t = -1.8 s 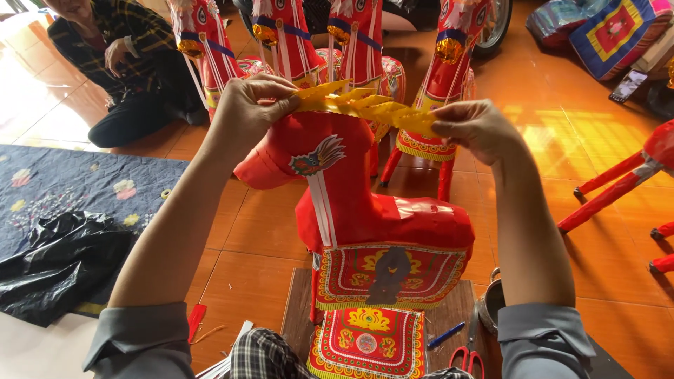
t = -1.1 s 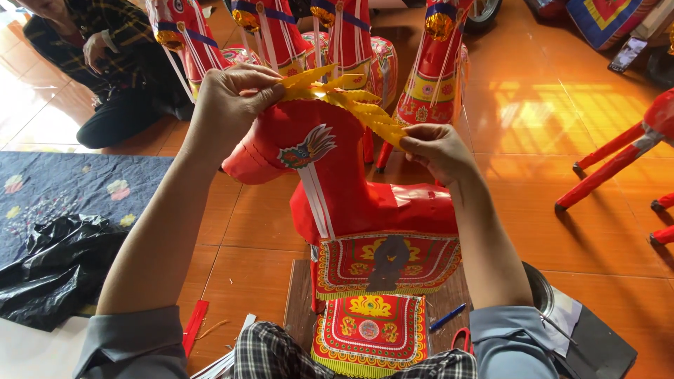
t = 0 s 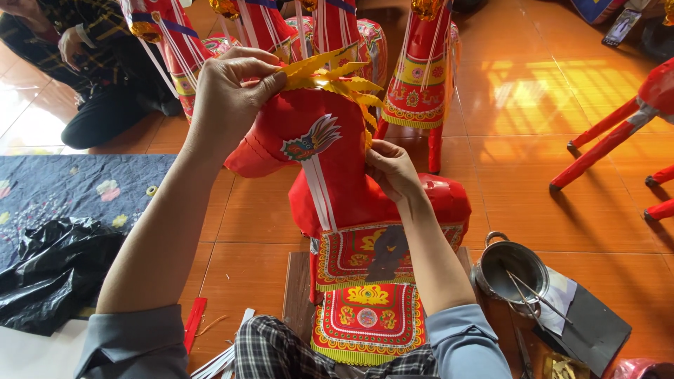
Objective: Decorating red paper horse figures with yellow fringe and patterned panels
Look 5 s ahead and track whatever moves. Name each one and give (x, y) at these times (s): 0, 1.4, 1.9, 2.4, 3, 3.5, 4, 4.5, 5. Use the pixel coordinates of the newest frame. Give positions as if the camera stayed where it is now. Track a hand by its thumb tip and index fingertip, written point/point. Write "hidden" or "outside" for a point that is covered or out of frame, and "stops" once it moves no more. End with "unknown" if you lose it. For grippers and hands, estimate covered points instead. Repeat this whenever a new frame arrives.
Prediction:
yellow paper fringe mane: (342, 82) (347, 78) (355, 71) (348, 67) (335, 72) (300, 60) (303, 63) stops
left hand: (287, 76)/(287, 72) (288, 76)/(288, 71) (295, 73)/(297, 75) (295, 75)/(296, 73) (258, 67)/(282, 46) (275, 81)/(302, 53) (272, 81)/(296, 61) (281, 83)/(301, 68) (281, 78)/(311, 65)
right hand: (367, 152)/(364, 143) (369, 151)/(377, 127) (368, 154)/(370, 138) (366, 161)/(372, 145) (366, 115)/(354, 100) (325, 74)/(301, 68) (318, 84)/(299, 72) (317, 85)/(305, 80) (311, 90)/(304, 84)

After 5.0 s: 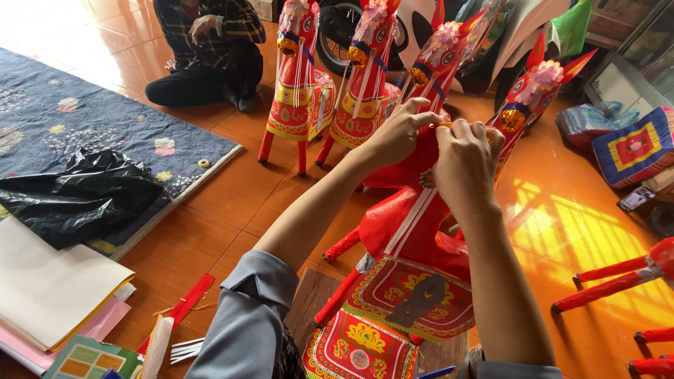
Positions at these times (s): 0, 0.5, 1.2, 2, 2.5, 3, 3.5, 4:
red paper horse: (416, 221) (415, 222) (415, 220) (419, 221) (422, 223) (411, 206) (426, 221) (420, 222)
yellow paper fringe mane: (444, 124) (454, 125) (468, 133) (471, 133) (471, 132) (467, 106) (467, 133) (470, 134)
left hand: (414, 123)/(442, 124) (430, 122)/(435, 124) (444, 127)/(431, 122) (442, 121)/(434, 118) (428, 118)/(431, 118) (320, 259)/(318, 247) (338, 305)/(337, 288) (293, 295)/(296, 290)
right hand: (446, 140)/(441, 134) (448, 147)/(439, 134) (446, 202)/(442, 186) (328, 317)/(345, 306) (332, 297)/(341, 301) (354, 315)/(372, 306) (389, 340)/(396, 351) (352, 261)/(358, 256)

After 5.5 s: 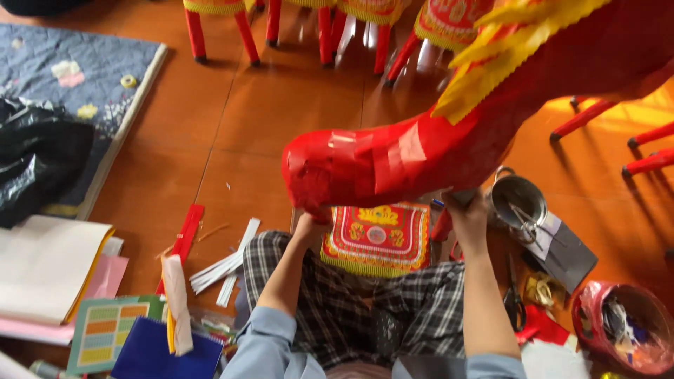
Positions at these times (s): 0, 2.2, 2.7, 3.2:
yellow paper fringe mane: (505, 47) (509, 40) (507, 56) (511, 61)
left hand: (334, 228)/(327, 220) (285, 225)/(287, 215) (293, 223)/(295, 216) (295, 221)/(297, 215)

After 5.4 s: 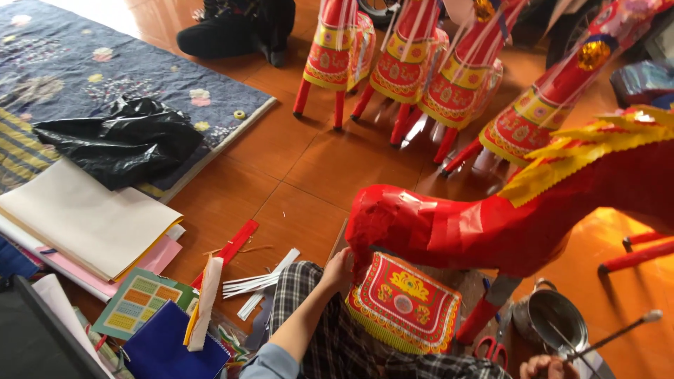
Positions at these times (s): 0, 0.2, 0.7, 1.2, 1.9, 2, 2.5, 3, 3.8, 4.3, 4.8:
red paper horse: (500, 232) (502, 230) (492, 233) (502, 238) (496, 242) (495, 244) (503, 244) stops
yellow paper fringe mane: (579, 147) (583, 149) (583, 148) (585, 148) (550, 183) (547, 188) (549, 193) (546, 193) (551, 192) (549, 187) (546, 185)
thin glue brush: (611, 337) outside (602, 255) (606, 262) (503, 304) (465, 303) (363, 260) (502, 309) (504, 310) (506, 311) (536, 319)
left hand: (354, 274)/(352, 247) (366, 284)/(361, 260) (364, 282)/(362, 269) (364, 282)/(360, 276) (362, 284)/(358, 278) (362, 283)/(360, 276) (367, 284)/(363, 276) stops
right hand: (567, 374)/(565, 360) (537, 363)/(539, 351) (575, 323)/(586, 299) (583, 322)/(599, 301) (483, 328)/(489, 331) (455, 322)/(463, 326) (375, 294)/(372, 289) (480, 334)/(482, 330) (440, 325)/(441, 321) (482, 328)/(489, 331) (519, 331)/(525, 331)

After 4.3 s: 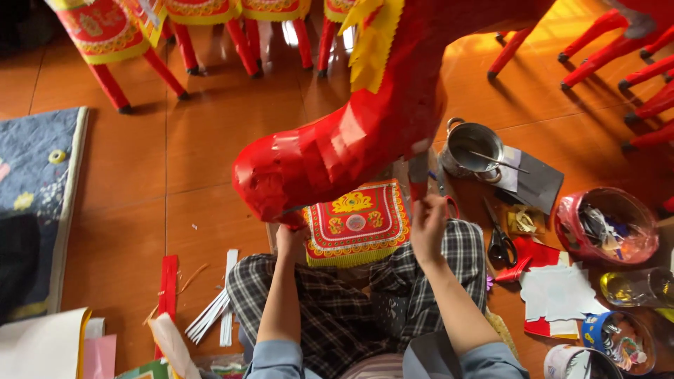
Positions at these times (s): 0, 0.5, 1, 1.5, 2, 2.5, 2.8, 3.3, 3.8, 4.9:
yellow paper fringe mane: (374, 37) (372, 36) (359, 71) stops
thin glue brush: (421, 174) (449, 160) (460, 163) (425, 195) (382, 234) (367, 222) (360, 216) (373, 228) (388, 243) (456, 165)
left hand: (309, 229)/(302, 224) (311, 230)/(304, 224) (309, 243)/(309, 250) (332, 248)/(329, 249) (339, 252)/(339, 240) (340, 261)/(338, 242) (345, 264)/(338, 242) (348, 266)/(338, 242) (344, 258)/(340, 241) (178, 281)/(183, 287)
right hand: (412, 202)/(418, 200) (442, 179)/(446, 176) (466, 182)/(467, 173) (470, 189)/(467, 182) (414, 252)/(402, 241) (381, 256)/(374, 246) (380, 237)/(374, 227) (396, 247)/(390, 239) (423, 264)/(411, 255) (456, 188)/(457, 190)

